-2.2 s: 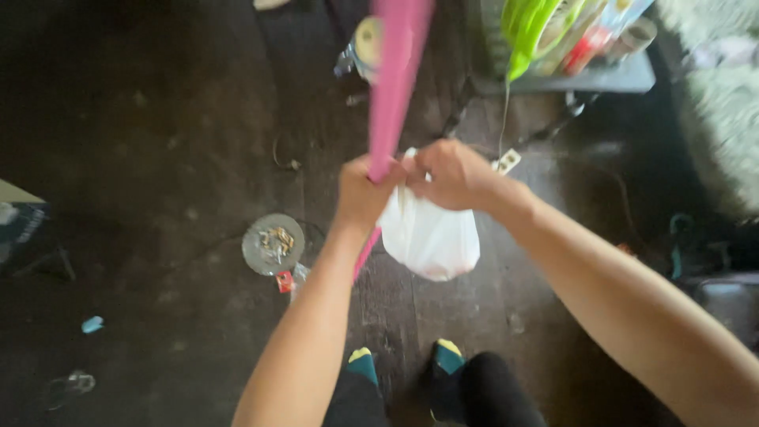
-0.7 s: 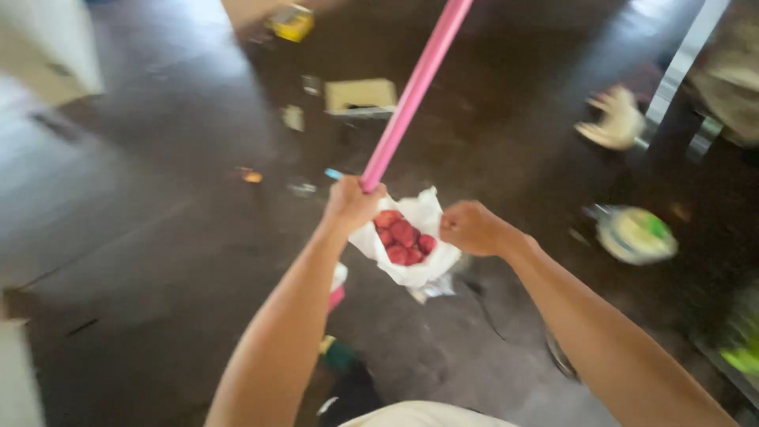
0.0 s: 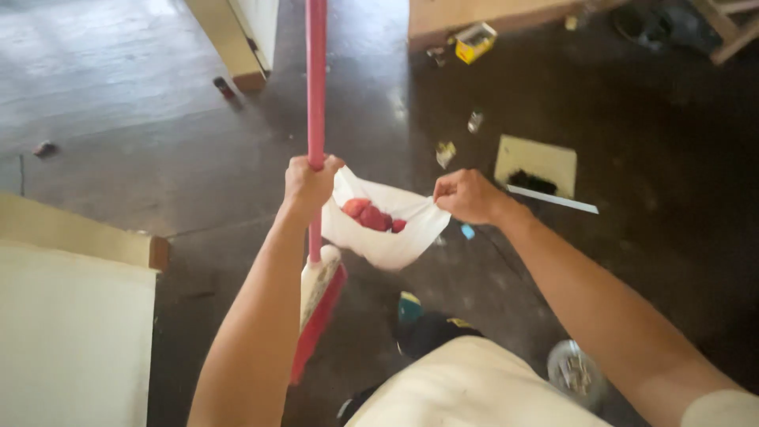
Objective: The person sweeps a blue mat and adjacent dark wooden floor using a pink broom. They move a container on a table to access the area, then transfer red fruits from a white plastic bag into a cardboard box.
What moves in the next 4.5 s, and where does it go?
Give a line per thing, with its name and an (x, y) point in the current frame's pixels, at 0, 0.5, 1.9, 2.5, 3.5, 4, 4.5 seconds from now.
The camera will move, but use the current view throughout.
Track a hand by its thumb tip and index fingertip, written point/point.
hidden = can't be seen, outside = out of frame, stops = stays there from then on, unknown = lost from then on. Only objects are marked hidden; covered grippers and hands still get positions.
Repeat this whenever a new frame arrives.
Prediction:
pink broom: (317, 136) (283, 19) outside outside (375, 9) stops
white plastic bag: (384, 225) (327, 92) outside (399, 21) (398, 47) (399, 35) (397, 35)
pale red fruit: (356, 208) (310, 76) outside (396, 15) (391, 28) stops
left hand: (337, 161)/(336, 169) (290, 43)/(287, 58) outside (383, 4)/(383, 10) (382, 8)/(382, 17) stops
right hand: (440, 205)/(438, 207) (375, 81)/(376, 86) outside (421, 20)/(423, 24) (407, 62)/(418, 58) (455, 47)/(464, 39) (467, 59)/(470, 64)

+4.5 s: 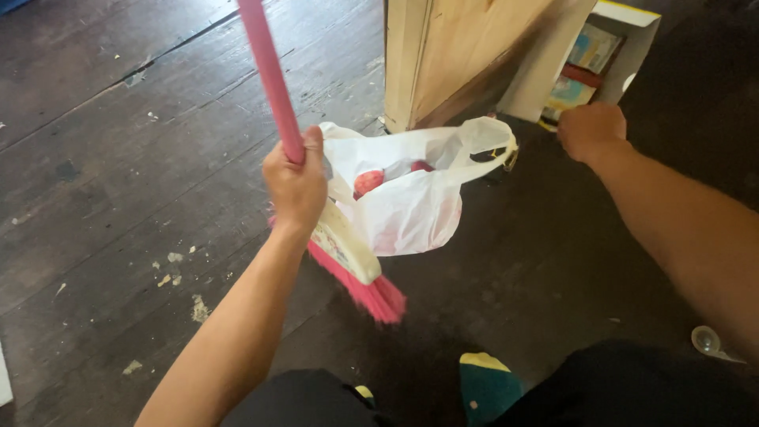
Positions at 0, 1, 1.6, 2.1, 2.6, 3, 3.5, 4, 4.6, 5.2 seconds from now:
pink broom: (289, 136) (301, 156) (289, 157) (301, 156) (305, 157) (297, 158) (298, 159) (303, 160) (305, 160) (311, 165)
yellow cardboard box: (589, 71) (539, 170) (552, 171) (560, 170) (548, 156) (527, 190) (536, 200) (542, 197) (546, 196) (534, 196)
bunch of snack packets: (581, 71) (512, 176) (542, 174) (570, 159) (540, 155) (499, 202) (503, 204) (516, 200) (518, 198) (499, 199)
left hand: (316, 129)/(316, 162) (324, 142)/(330, 171) (308, 136)/(320, 164) (322, 141)/(329, 170) (325, 141)/(331, 174) (320, 141)/(328, 175) (316, 136)/(326, 169) (324, 142)/(330, 173) (328, 144)/(331, 168) (335, 148)/(342, 166)
right hand: (570, 129)/(583, 138) (496, 194)/(519, 182) (561, 174)/(572, 141) (565, 190)/(571, 193) (540, 187)/(546, 133) (497, 224)/(512, 188) (491, 224)/(520, 191) (528, 220)/(544, 189) (513, 208)/(557, 191) (466, 166)/(461, 151)

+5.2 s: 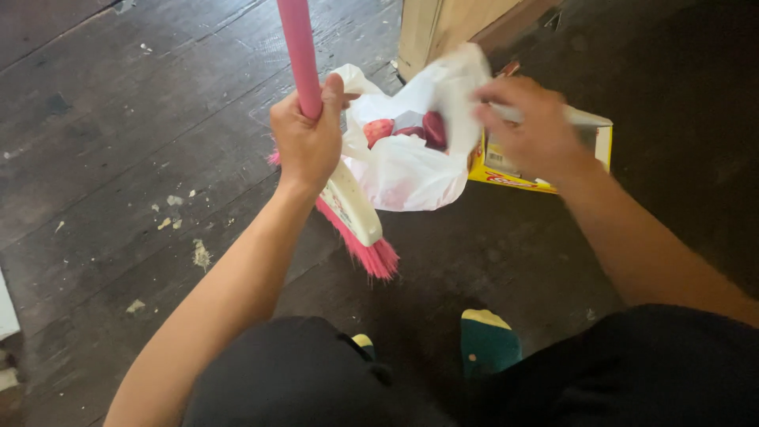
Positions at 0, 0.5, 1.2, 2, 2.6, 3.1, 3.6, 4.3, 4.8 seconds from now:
red fruit: hidden (412, 164) (429, 157) (507, 108) (531, 130) (548, 145) stops
red fruit: hidden hidden hidden (425, 161) (425, 161) (420, 165) (424, 164) (581, 123) (577, 139)
left hand: (337, 82)/(344, 105) (336, 81)/(351, 106) (331, 87)/(348, 108) (339, 82)/(350, 107) (340, 86)/(348, 108) (338, 86)/(350, 109) (335, 86)/(347, 111) (343, 91)/(349, 109) (346, 90)/(360, 109)
right hand: (480, 114)/(476, 97) (420, 187)/(403, 152) (437, 173)/(418, 140) (491, 133)/(511, 88) (520, 112)/(523, 91) (431, 186)/(432, 148) (430, 178)/(433, 148) (572, 142)/(599, 120) (491, 118)/(492, 116)

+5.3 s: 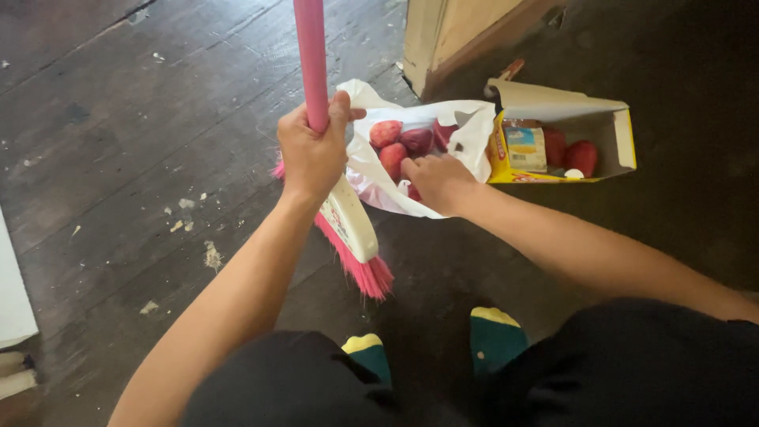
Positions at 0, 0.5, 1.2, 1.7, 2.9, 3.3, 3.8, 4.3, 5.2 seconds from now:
pink broom: (318, 113) (316, 114) (312, 113) (315, 112) (316, 109) (312, 117) (306, 118) (305, 116) (299, 115)
red fruit: (415, 190) (543, 118) (544, 164) stops
red fruit: hidden (434, 194) (434, 194) (438, 193) hidden (552, 122) stops
pale red fruit: (385, 133) (385, 133) (385, 133) (385, 133) (385, 133) (380, 133) (381, 136) (402, 163) (596, 145)
left hand: (341, 93)/(353, 116) (336, 94)/(353, 113) (339, 94)/(352, 118) (336, 90)/(351, 113) (341, 92)/(353, 113) (337, 95)/(351, 116) (333, 96)/(344, 122) (330, 95)/(344, 118) (326, 95)/(341, 116)
right hand: (417, 191)/(412, 173) (523, 138)/(557, 104) (428, 182)/(431, 155) (447, 201)/(450, 183) (520, 121)/(550, 79) (407, 179)/(372, 142) (404, 177)/(374, 153) (406, 190)/(393, 149) (522, 155)/(531, 122)

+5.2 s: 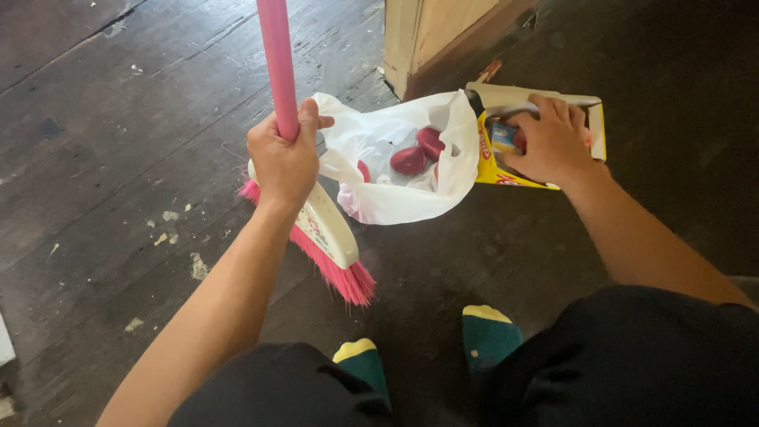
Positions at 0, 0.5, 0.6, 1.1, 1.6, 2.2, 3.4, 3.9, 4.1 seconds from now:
bunch of snack packets: (504, 138) (501, 144) (500, 146) (506, 155) (544, 100) (536, 69) stops
right hand: (508, 155)/(515, 123) (493, 156)/(511, 136) (503, 157)/(506, 136) (520, 178)/(517, 152) (537, 106)/(560, 77) (400, 184)/(395, 176) (481, 135)/(493, 100) (445, 164)/(438, 148) (442, 164)/(453, 158)

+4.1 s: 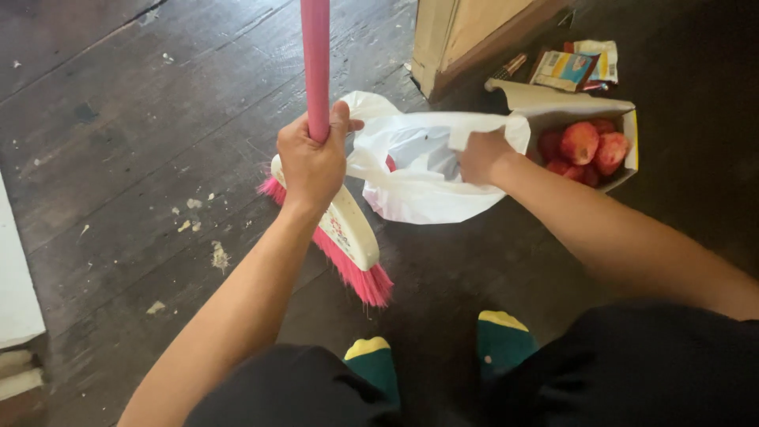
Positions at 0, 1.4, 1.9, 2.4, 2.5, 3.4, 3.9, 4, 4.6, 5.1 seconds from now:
pink broom: (318, 125) (316, 136) (318, 133) (302, 131) (300, 133) (292, 152) (300, 158) (297, 158) (281, 156) (289, 155)
white plastic bag: (433, 164) (435, 176) (434, 183) (433, 174) (428, 174) (423, 193) (411, 204) (410, 205) (419, 191) (454, 196)
light red fruit: hidden hidden (467, 181) (529, 165) (542, 162) stops
red fruit: (390, 163) (390, 163) (390, 163) (390, 163) (390, 163) (386, 188) (374, 211) (374, 212) (393, 189) (464, 176)
left hand: (343, 104)/(358, 125) (339, 115)/(355, 134) (344, 113)/(358, 131) (324, 116)/(332, 130) (324, 115)/(339, 132) (312, 131)/(331, 148) (320, 143)/(329, 162) (316, 142)/(327, 162) (302, 138)/(312, 158) (305, 142)/(306, 168)
right hand: (465, 166)/(476, 161) (477, 193)/(480, 183) (465, 204)/(466, 155) (517, 130)/(523, 108) (435, 147)/(429, 139) (402, 193)/(393, 174) (376, 222)/(374, 201) (379, 216)/(372, 196) (414, 202)/(397, 191) (469, 192)/(461, 121)

